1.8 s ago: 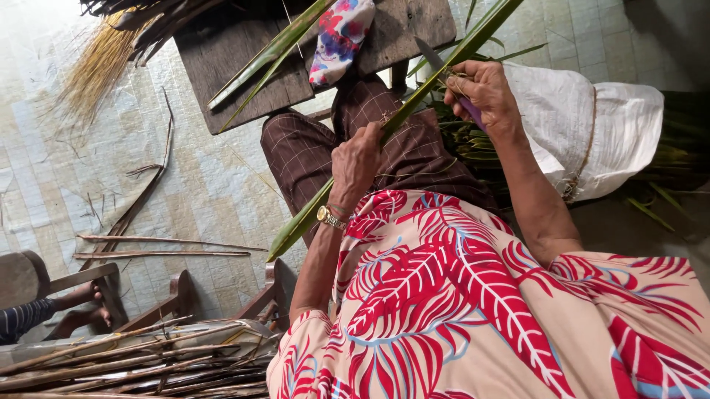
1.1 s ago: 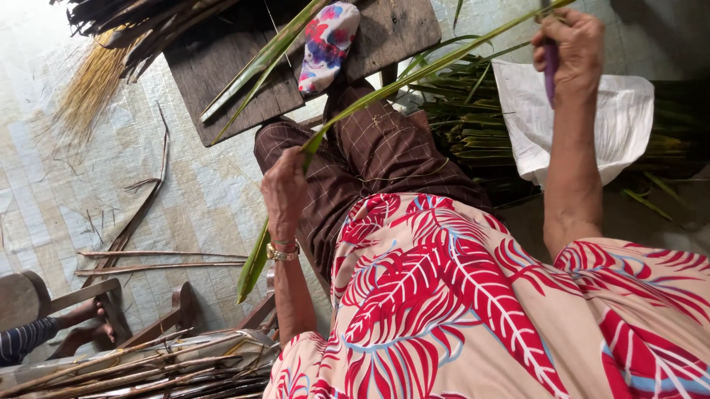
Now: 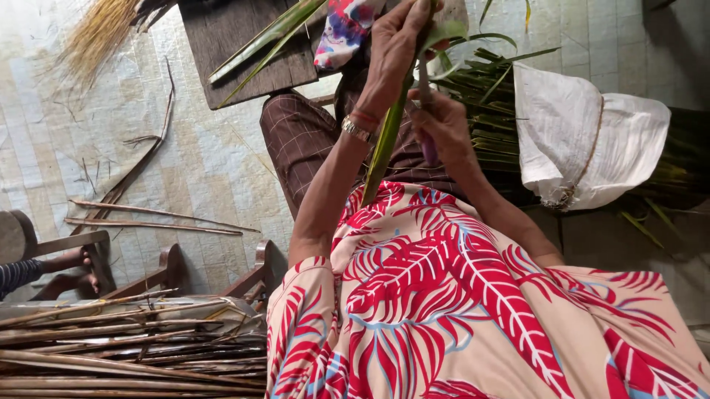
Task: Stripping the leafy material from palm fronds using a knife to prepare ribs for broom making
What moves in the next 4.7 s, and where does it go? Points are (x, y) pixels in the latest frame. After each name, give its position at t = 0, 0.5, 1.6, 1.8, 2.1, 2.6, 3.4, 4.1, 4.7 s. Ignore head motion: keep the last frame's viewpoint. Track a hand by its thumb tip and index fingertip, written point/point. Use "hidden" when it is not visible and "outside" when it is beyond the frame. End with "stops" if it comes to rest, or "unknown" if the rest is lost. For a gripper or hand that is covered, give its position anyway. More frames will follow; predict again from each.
purple-handled knife: (425, 102) (461, 81) (493, 148) (547, 136) (531, 65) (446, 111) (430, 122) (424, 114) (434, 102)
palm leaflet rib: (419, 44) (451, 65) (425, 48) (387, 47) (393, 56) (424, 61) (431, 68) (428, 68) (423, 75)
stripped green leaf blades: (397, 105) (431, 97) (517, 109) (577, 112) (503, 73) hidden hidden hidden hidden
left hand: (426, 8)/(440, 3) (432, 69)/(439, 61) (420, 74)/(421, 76) (386, 63)/(389, 62) (385, 83)/(387, 82) (404, 91)/(407, 91) (417, 95)/(418, 99) (404, 104)/(404, 108) (405, 105)/(406, 109)
right hand: (413, 116)/(410, 100) (442, 70)/(446, 77) (503, 126)/(502, 126) (573, 109)/(597, 105) (509, 48)/(515, 56) (437, 112)/(436, 88) (427, 118)/(423, 90) (423, 109)/(417, 87) (431, 90)/(426, 68)

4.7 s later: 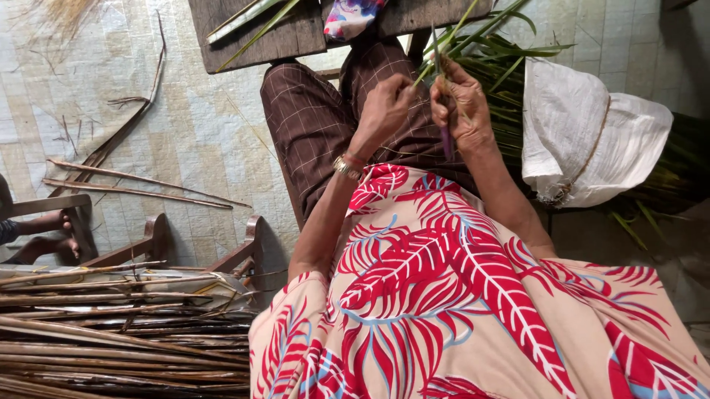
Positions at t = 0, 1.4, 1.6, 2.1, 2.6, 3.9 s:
purple-handled knife: (442, 91) (439, 88) (455, 79) (463, 79) (482, 71) (478, 67)
palm leaflet rib: (433, 62) (407, 94) (409, 98) (418, 84) (421, 98) (413, 102)
left hand: (411, 92)/(411, 96) (397, 109)/(398, 112) (392, 118)/(392, 122) (422, 89)/(421, 89) (415, 111)/(415, 111) (406, 118)/(404, 122)
right hand: (441, 78)/(437, 55) (438, 77)/(428, 58) (456, 61)/(446, 44) (466, 60)/(457, 42) (485, 55)/(479, 34) (478, 54)/(470, 35)

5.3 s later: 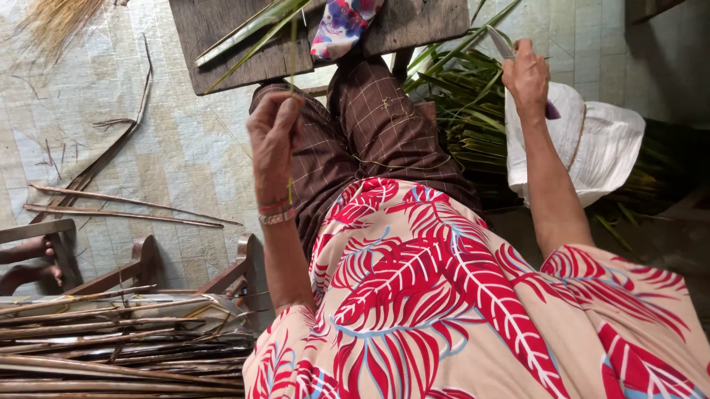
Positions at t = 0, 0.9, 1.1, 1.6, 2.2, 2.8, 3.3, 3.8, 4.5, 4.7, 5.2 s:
purple-handled knife: (521, 71) (538, 47) (583, 36) (510, 68) (423, 110) (425, 118) (437, 108) (450, 90) (479, 73) (459, 84) (456, 85)
palm leaflet rib: (292, 72) (447, 80) (465, 71) (419, 63) (433, 68) (450, 60) (458, 63) (453, 66) (434, 89) stops
left hand: (294, 103)/(299, 100) (383, 132)/(385, 136) (357, 145)/(360, 147) (360, 122)/(363, 123) (384, 111)/(389, 114) (408, 97)/(409, 104) (423, 100)/(423, 101) (423, 106)/(423, 106) (381, 141)/(380, 139) (415, 110)/(415, 110) (416, 108)/(418, 109)
right hand: (515, 61)/(516, 51) (535, 19)/outside outside (507, 33)/(509, 20) (417, 109)/(411, 87) (419, 123)/(416, 88) (434, 111)/(428, 87) (445, 87)/(438, 71) (486, 54)/(476, 39) (460, 68)/(454, 54) (460, 74)/(452, 54)

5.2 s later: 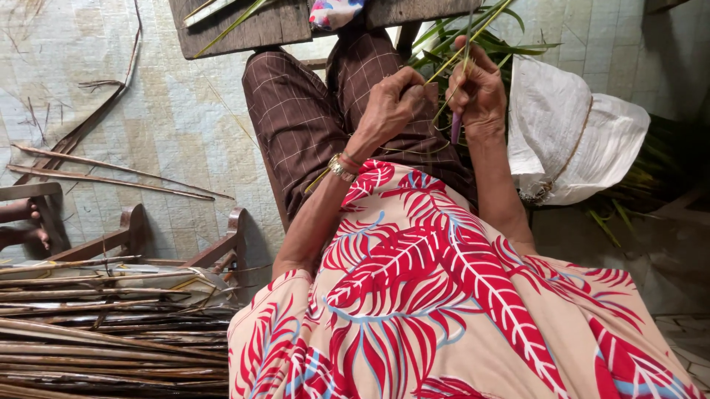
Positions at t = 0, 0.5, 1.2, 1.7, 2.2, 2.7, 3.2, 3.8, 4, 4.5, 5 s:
purple-handled knife: (463, 73) (494, 60) (463, 77) (476, 69) (463, 74) (495, 59) (543, 45) (518, 83) (467, 85) (513, 56) (518, 49)
palm leaflet rib: (438, 73) (408, 98) (421, 89) (390, 114) (405, 103) (411, 95) (380, 81) (393, 76) (411, 88) (420, 95) (425, 98)
left hand: (420, 93)/(422, 96) (363, 131)/(364, 134) (418, 94)/(419, 99) (380, 124)/(380, 128) (410, 105)/(409, 108) (383, 121)/(383, 121) (340, 117)/(343, 119) (366, 104)/(369, 106) (388, 110)/(390, 111) (376, 130)/(377, 130) (373, 140)/(376, 140)
right hand: (468, 61)/(461, 39) (508, 40)/(502, 18) (466, 67)/(459, 41) (484, 54)/(475, 32) (468, 69)/(458, 44) (508, 37)/(499, 14) (561, 17)/(564, 2) (511, 83)/(511, 65) (465, 83)/(459, 53) (511, 39)/(509, 18) (517, 36)/(514, 15)

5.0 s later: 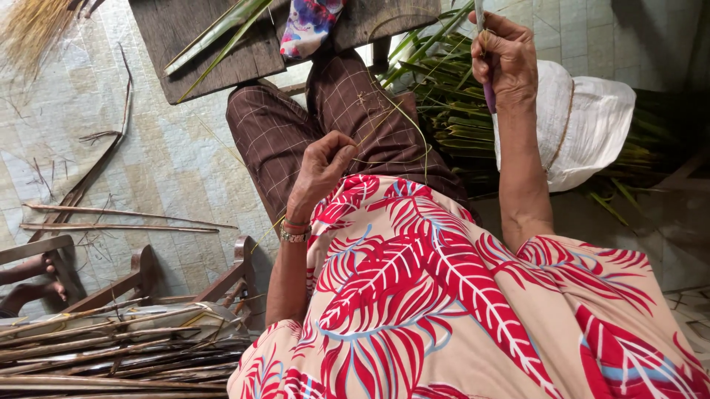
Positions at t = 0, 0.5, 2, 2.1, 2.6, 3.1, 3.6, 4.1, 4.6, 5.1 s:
purple-handled knife: (484, 44) (485, 47) (481, 45) (482, 45) (411, 103) (460, 71) (496, 52) (425, 100) (471, 71) (503, 47)
palm leaflet rib: (399, 104) (382, 79) (416, 77) (415, 78) (433, 73) (436, 78) (435, 78) (435, 76) (435, 91) (426, 91)
left hand: (355, 151)/(358, 151) (346, 119)/(347, 121) (355, 138)/(356, 140) (353, 137)/(355, 139) (393, 112)/(397, 110) (382, 126)/(381, 127) (377, 127)/(378, 129) (399, 111)/(401, 116) (388, 136)/(389, 140) (362, 148)/(363, 150)
right hand: (479, 32)/(474, 13) (476, 40)/(482, 15) (473, 25)/(469, 23) (475, 24)/(473, 21) (407, 103)/(398, 93) (456, 64)/(446, 61) (488, 34)/(481, 27) (421, 98)/(409, 91) (468, 64)/(458, 58) (508, 26)/(493, 18)

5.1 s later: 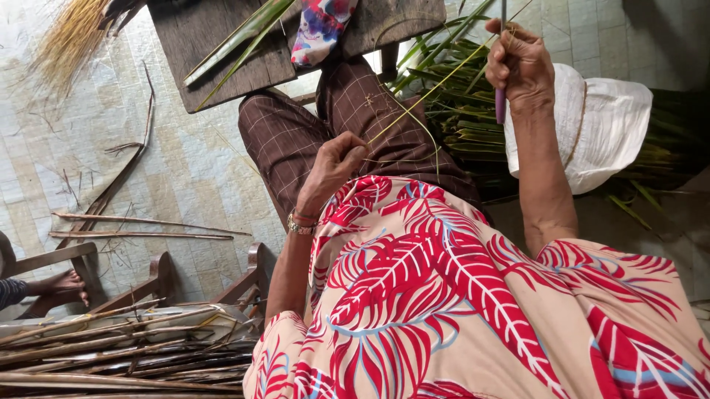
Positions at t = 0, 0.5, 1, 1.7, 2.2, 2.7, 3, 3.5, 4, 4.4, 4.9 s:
purple-handled knife: (503, 51) (455, 85) (488, 67) (515, 41) (408, 118) (439, 86) (455, 73) (427, 94) (417, 113) (472, 68) (415, 116)
palm leaflet rib: (427, 95) (430, 92) (422, 98) (411, 95) (414, 86) (405, 99) (396, 106) (398, 104) (398, 107) (403, 105) (395, 111)
left hand: (366, 152)/(367, 154) (379, 143)/(377, 141) (358, 157)/(356, 156) (333, 156)/(335, 157) (384, 120)/(389, 122) (365, 143)/(365, 147) (341, 159)/(341, 158) (375, 134)/(379, 136) (392, 119)/(394, 118) (383, 131)/(383, 136) (386, 122)/(388, 125)
right hand: (506, 31)/(492, 23) (450, 82)/(440, 77) (488, 52)/(475, 44) (518, 20)/(507, 9) (405, 114)/(399, 104) (437, 76)/(424, 67) (452, 60)/(440, 49) (422, 84)/(412, 74) (411, 104)/(405, 95) (469, 47)/(460, 38) (412, 111)/(403, 98)

